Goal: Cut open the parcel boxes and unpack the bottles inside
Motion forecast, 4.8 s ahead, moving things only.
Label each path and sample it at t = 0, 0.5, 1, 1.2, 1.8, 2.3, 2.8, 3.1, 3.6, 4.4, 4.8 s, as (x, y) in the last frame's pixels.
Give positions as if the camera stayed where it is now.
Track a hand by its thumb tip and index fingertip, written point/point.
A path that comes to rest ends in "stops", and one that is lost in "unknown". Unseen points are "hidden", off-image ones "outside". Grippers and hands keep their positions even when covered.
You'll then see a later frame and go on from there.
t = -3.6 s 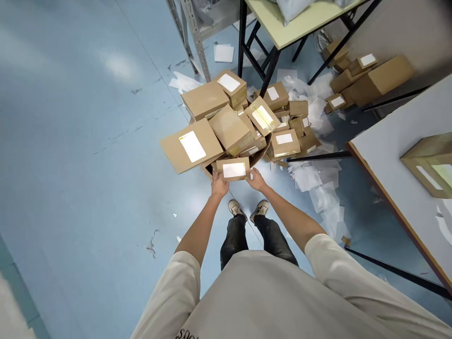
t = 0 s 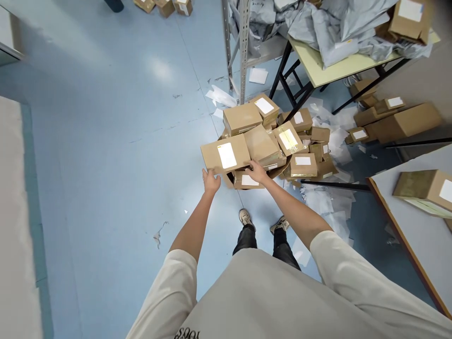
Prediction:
large flat cardboard box with white label: (226, 154) (225, 154) (227, 152) (242, 140) (402, 153) outside outside outside outside outside outside
left hand: (219, 178)/(214, 170) (215, 177)/(213, 167) (217, 176)/(212, 165) (232, 167)/(226, 155) (387, 174)/(384, 157) (439, 186)/(440, 175) outside outside outside outside outside
right hand: (248, 171)/(245, 164) (243, 168)/(242, 163) (249, 163)/(248, 158) (271, 157)/(270, 150) (450, 191)/(439, 181) outside outside outside outside outside outside

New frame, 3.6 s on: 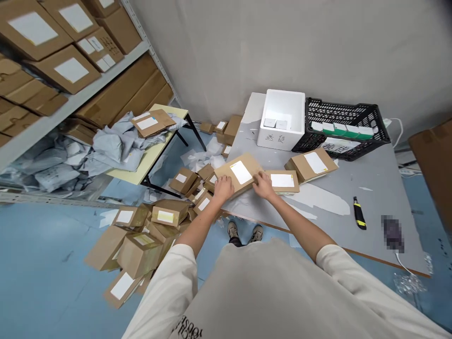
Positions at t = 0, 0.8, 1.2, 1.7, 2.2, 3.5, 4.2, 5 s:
small cardboard box with white label: (282, 182) (282, 182) (282, 182) (281, 180) (276, 178) (269, 173) (268, 176) (259, 176)
left hand: (234, 186)/(234, 180) (225, 181)/(224, 171) (225, 180)/(227, 170) (273, 189)/(277, 180) (273, 197)/(275, 184) (270, 192)/(268, 181) (269, 192)/(268, 186) (282, 192)/(283, 183)
right hand: (254, 184)/(253, 176) (241, 181)/(240, 170) (248, 183)/(245, 174) (289, 189)/(285, 185) (288, 187)/(284, 183) (277, 185)/(275, 173) (277, 187)/(275, 177) (296, 182)/(292, 176)

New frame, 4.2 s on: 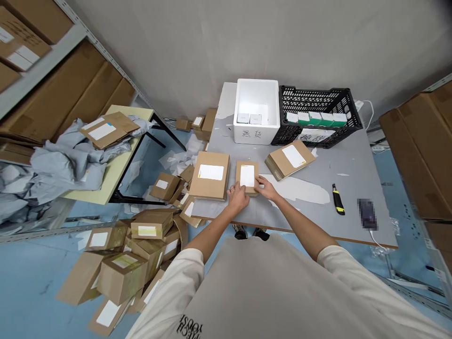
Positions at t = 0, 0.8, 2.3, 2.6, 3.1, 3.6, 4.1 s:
medium cardboard box with yellowish tape: (291, 159) (291, 159) (305, 185) (305, 185) (311, 185) stops
left hand: (248, 196)/(247, 189) (260, 194)/(261, 184) (294, 191)/(283, 179) (294, 182)/(284, 172) (302, 170)/(287, 164) (301, 182)/(289, 174) (302, 183)/(297, 167)
right hand: (257, 188)/(254, 178) (274, 182)/(270, 175) (327, 199)/(326, 192) (330, 190)/(328, 182) (338, 177)/(335, 172) (331, 187)/(332, 186) (330, 186)/(335, 174)

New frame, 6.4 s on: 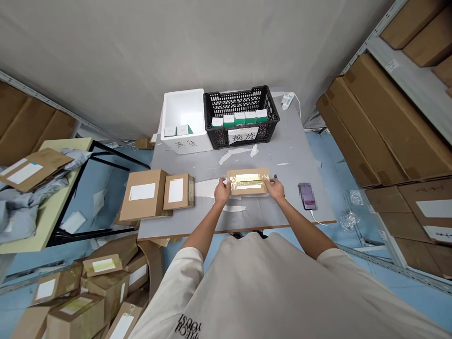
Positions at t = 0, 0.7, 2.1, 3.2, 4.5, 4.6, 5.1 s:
medium cardboard box with yellowish tape: (248, 182) (244, 178) (246, 175) (239, 181) stops
black and yellow utility knife: (279, 188) (279, 188) (279, 188) (279, 188) (280, 185) (282, 188) (261, 170)
left hand: (230, 180)/(226, 178) (247, 183)/(249, 178) (250, 180)/(253, 173) (225, 191)/(224, 181) (234, 193)/(235, 184) (233, 193)/(235, 184) (231, 196)/(234, 186)
right hand: (265, 178)/(268, 181) (265, 172)/(262, 174) (267, 171)/(262, 171) (257, 188)/(255, 183) (279, 193)/(282, 189) (280, 192)/(283, 188) (264, 174)/(263, 174)

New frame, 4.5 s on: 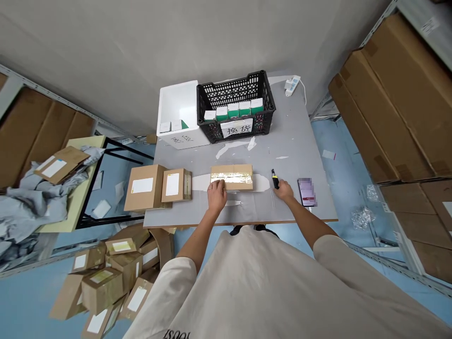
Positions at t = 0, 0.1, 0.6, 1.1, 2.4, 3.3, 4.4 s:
black and yellow utility knife: (275, 181) (277, 184) (248, 167) (219, 178) (237, 177) (271, 175) (261, 175)
left hand: (223, 189)/(225, 180) (223, 189)/(225, 180) (220, 192)/(223, 182) (217, 197)/(221, 186) (217, 197)/(221, 185) (235, 191)/(235, 180) (243, 190)/(243, 180)
right hand: (275, 190)/(278, 185) (275, 189)/(279, 184) (251, 171)/(252, 171) (221, 180)/(223, 179) (239, 178)/(242, 178) (274, 178)/(275, 177) (265, 178)/(264, 179)

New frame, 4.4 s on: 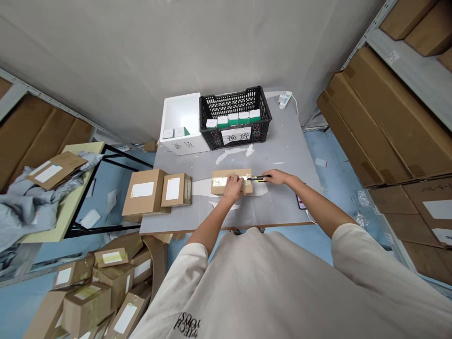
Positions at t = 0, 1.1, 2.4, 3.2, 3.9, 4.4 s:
black and yellow utility knife: (260, 178) (263, 186) (265, 181) (237, 173) (250, 180) (258, 173)
left hand: (243, 193)/(243, 183) (243, 193)/(244, 182) (239, 180)/(241, 171) (225, 194)/(228, 187) (234, 182)/(234, 176) (240, 198)/(244, 178)
right hand: (264, 181)/(263, 182) (261, 187)/(263, 190) (268, 185)/(265, 177) (240, 177)/(239, 173) (251, 186)/(252, 182) (256, 176)/(257, 175)

